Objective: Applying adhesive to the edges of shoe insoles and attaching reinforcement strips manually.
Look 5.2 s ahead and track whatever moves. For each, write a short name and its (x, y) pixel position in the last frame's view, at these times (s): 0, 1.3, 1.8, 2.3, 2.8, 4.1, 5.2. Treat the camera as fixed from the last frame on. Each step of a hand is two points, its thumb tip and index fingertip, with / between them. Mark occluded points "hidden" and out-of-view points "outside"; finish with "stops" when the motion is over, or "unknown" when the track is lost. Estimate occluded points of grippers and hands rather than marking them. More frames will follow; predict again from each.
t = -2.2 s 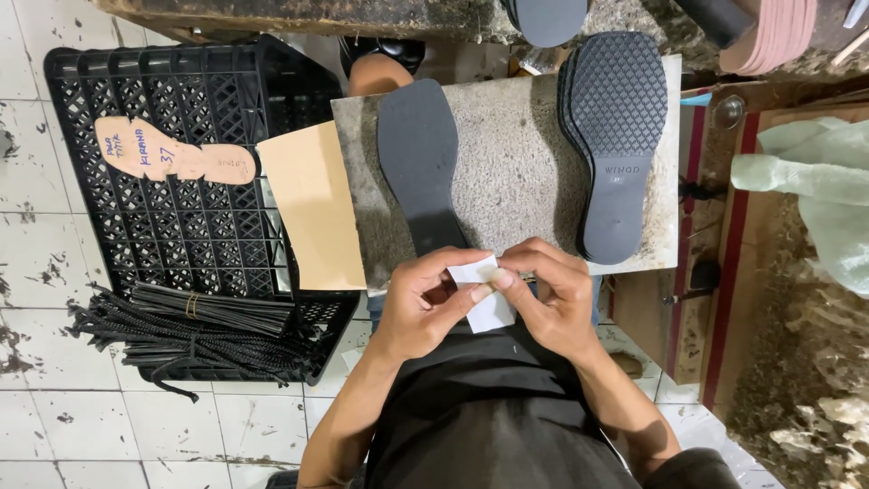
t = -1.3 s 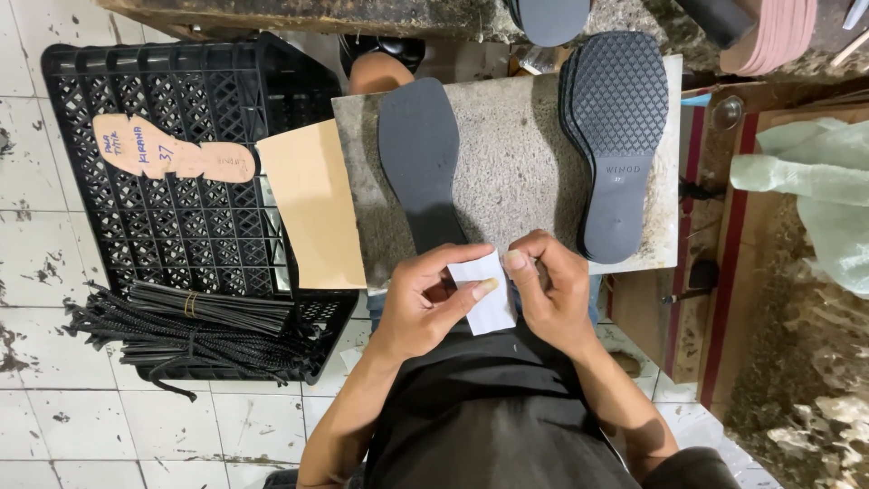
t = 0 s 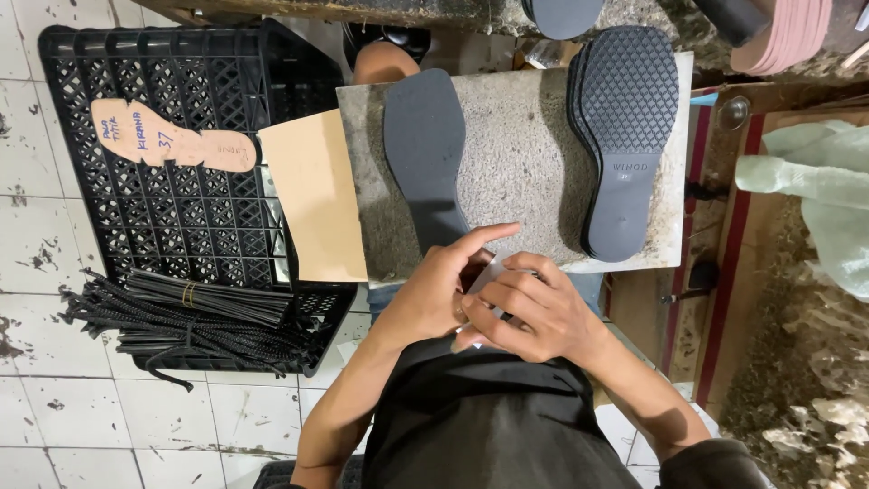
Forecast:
white sticker sheet: (478, 288) (486, 273) (482, 274) (481, 302) (489, 279) (483, 255) (498, 261)
left hand: (502, 301)/(509, 244) (495, 277)/(489, 224) (490, 283)/(479, 217) (489, 304)/(517, 281) (484, 286)/(507, 252) (486, 293)/(452, 201) (491, 287)/(528, 239)
right hand: (460, 329)/(470, 311) (521, 264)/(512, 265) (534, 256)/(520, 266) (519, 264)/(514, 279) (518, 293)/(522, 257) (522, 266)/(509, 274) (510, 283)/(514, 273)

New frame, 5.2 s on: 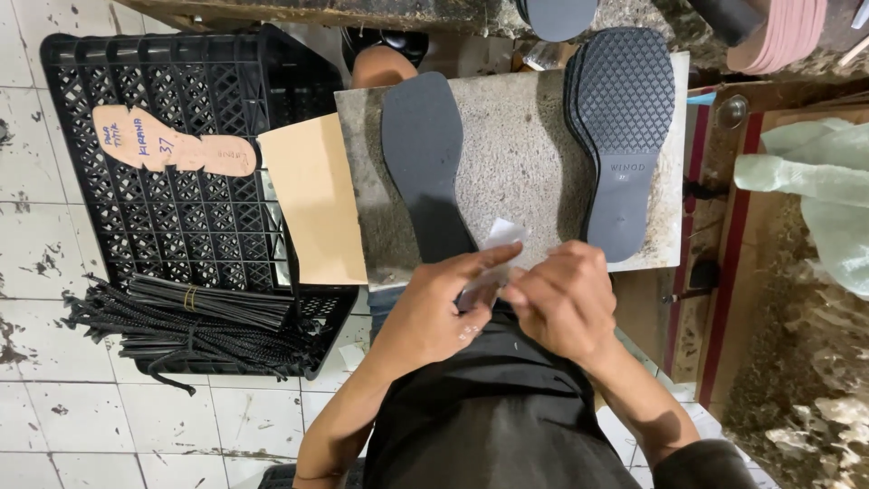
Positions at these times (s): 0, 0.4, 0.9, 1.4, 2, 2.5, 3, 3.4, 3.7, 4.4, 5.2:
white sticker sheet: (494, 262) (506, 244) (480, 239) (471, 244) (474, 244) (471, 240) (471, 241) (471, 242) (468, 239) (501, 233) (458, 212)
left hand: (488, 288)/(524, 239) (496, 295)/(517, 264) (479, 281)/(482, 224) (479, 296)/(460, 233) (480, 289)/(469, 226) (482, 285)/(462, 215) (483, 285)/(464, 216) (481, 286)/(465, 220) (474, 284)/(460, 220) (491, 291)/(515, 244) (465, 246)/(463, 201)
right hand: (507, 284)/(511, 274) (491, 298)/(469, 286) (532, 281)/(526, 256) (494, 299)/(509, 276) (501, 278)/(504, 286) (505, 278)/(501, 279) (511, 269)/(503, 283) (508, 269)/(499, 282) (529, 260)/(518, 272) (464, 316)/(457, 310) (533, 255)/(519, 245)

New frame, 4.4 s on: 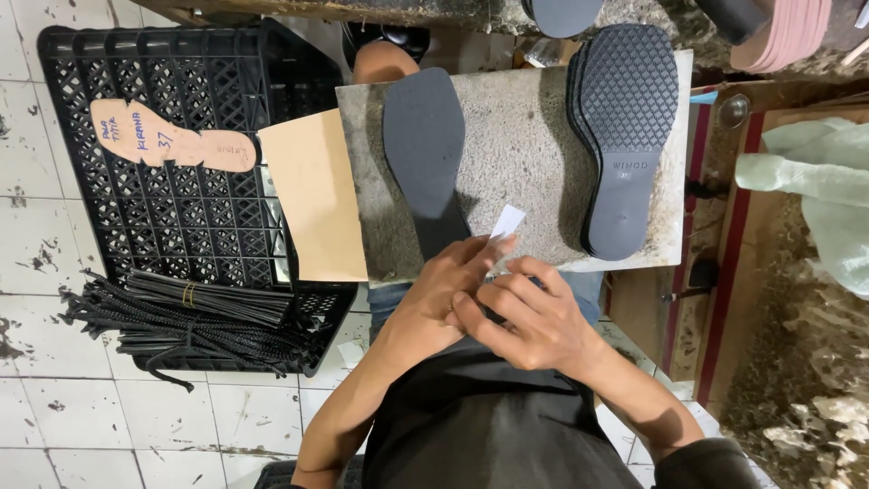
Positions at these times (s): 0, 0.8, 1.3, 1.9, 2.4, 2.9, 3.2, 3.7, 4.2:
white sticker sheet: (504, 228) (461, 206) (523, 213) stops
left hand: (493, 287)/(517, 240) (468, 242)/(467, 196) (503, 245)/(512, 204) (486, 306)/(508, 273) (478, 305)/(497, 268) (470, 280)/(487, 250) (469, 279)/(496, 254) (439, 236)/(437, 214) (445, 234)/(418, 207)
right hand: (468, 311)/(459, 305) (536, 251)/(521, 241) (567, 249)/(548, 254) (532, 308)/(494, 311) (503, 298)/(494, 292) (516, 279)/(502, 274) (504, 273)/(494, 282) (481, 248)/(486, 239) (462, 252)/(485, 219)

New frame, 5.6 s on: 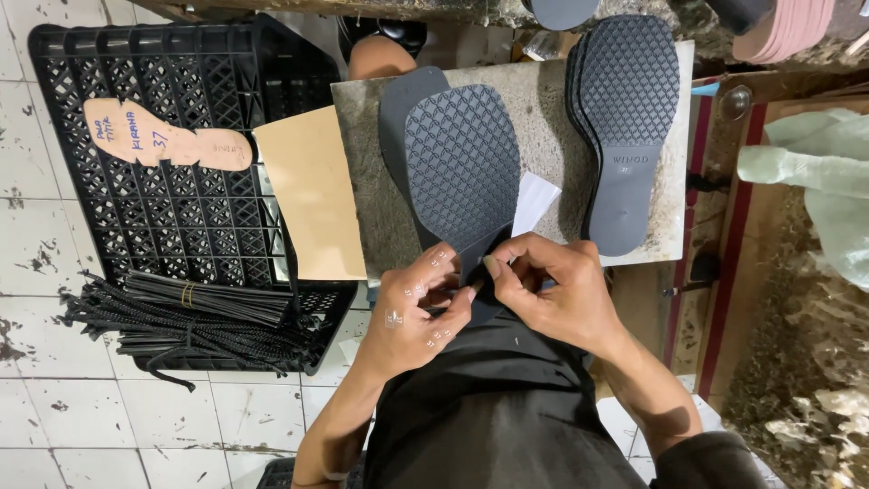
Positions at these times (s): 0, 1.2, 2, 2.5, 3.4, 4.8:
black rubber shoe sole: (463, 197) (463, 193) (624, 139) stops
black rubber shoe sole: hidden hidden hidden hidden (443, 167) (477, 208)
stack of black rubber soles: (399, 125) hidden (425, 162) (419, 156) (397, 146) (397, 146)
left hand: (466, 290)/(472, 267) (477, 287)/(471, 245) (420, 213)/(408, 190) (440, 232)/(423, 193) (446, 258)/(483, 230) (470, 281)/(476, 221)
right hand: (495, 263)/(493, 266) (500, 255)/(522, 223) (439, 259)/(469, 212) (450, 245)/(472, 222) (480, 267)/(472, 266) (503, 262)/(490, 270)

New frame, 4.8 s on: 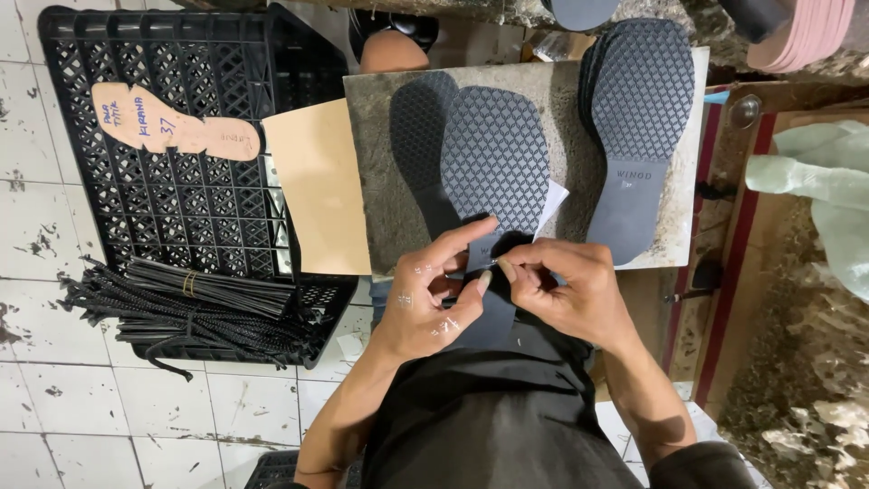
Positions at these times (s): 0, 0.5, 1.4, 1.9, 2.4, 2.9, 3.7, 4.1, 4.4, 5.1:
black rubber shoe sole: (492, 206) (492, 205) (506, 199) (485, 205) (543, 188) (637, 142) stops
black rubber shoe sole: (421, 156) (421, 156) (421, 156) (421, 156) (421, 156) (421, 156) (486, 207) (512, 195) stops
left hand: (479, 280)/(488, 220) (480, 279)/(496, 211) (485, 270)/(502, 219) (483, 261)/(491, 211) (503, 239)/(483, 188) (474, 217)/(409, 173) (493, 296)/(488, 233) (493, 290)/(501, 222) (491, 289)/(502, 234) (497, 283)/(510, 229)
right hand: (514, 262)/(500, 269) (510, 265)/(505, 274) (507, 260)/(502, 268) (524, 263)/(550, 230) (563, 264)/(623, 228) (558, 238)/(580, 216) (506, 274)/(502, 282) (511, 276)/(503, 280) (511, 273)/(504, 279) (512, 271)/(511, 276)

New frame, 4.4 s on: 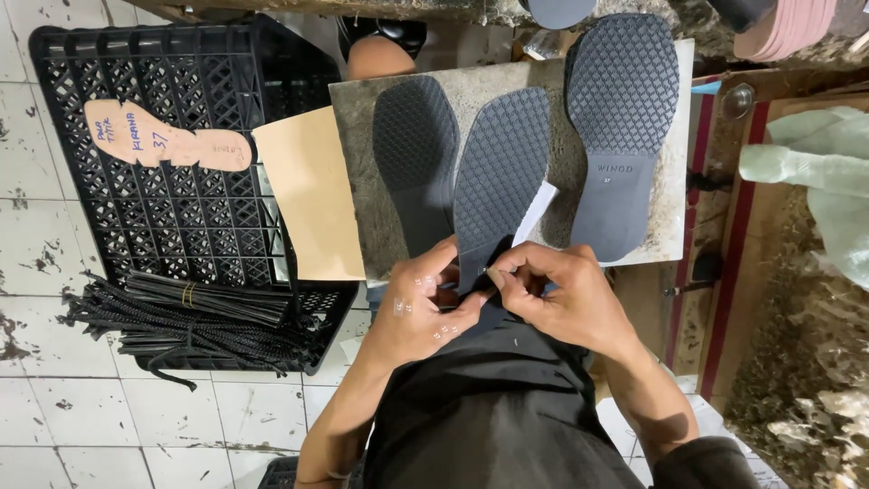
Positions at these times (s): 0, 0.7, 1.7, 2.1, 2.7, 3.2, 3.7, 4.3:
black rubber shoe sole: (496, 197) (496, 193) (500, 192) (505, 192) (472, 192) (473, 184) (498, 186) (488, 183)
left hand: (481, 290)/(489, 236) (486, 285)/(496, 230) (489, 285)/(498, 237) (488, 284)/(499, 235) (485, 287)/(479, 226) (474, 281)/(477, 248) (479, 271)/(488, 241) (480, 277)/(480, 219)
right hand: (498, 275)/(492, 281) (500, 272)/(499, 278) (503, 271)/(499, 275) (505, 271)/(505, 277) (511, 250)/(522, 236) (493, 265)/(493, 258) (507, 258)/(500, 260) (501, 259)/(499, 262)

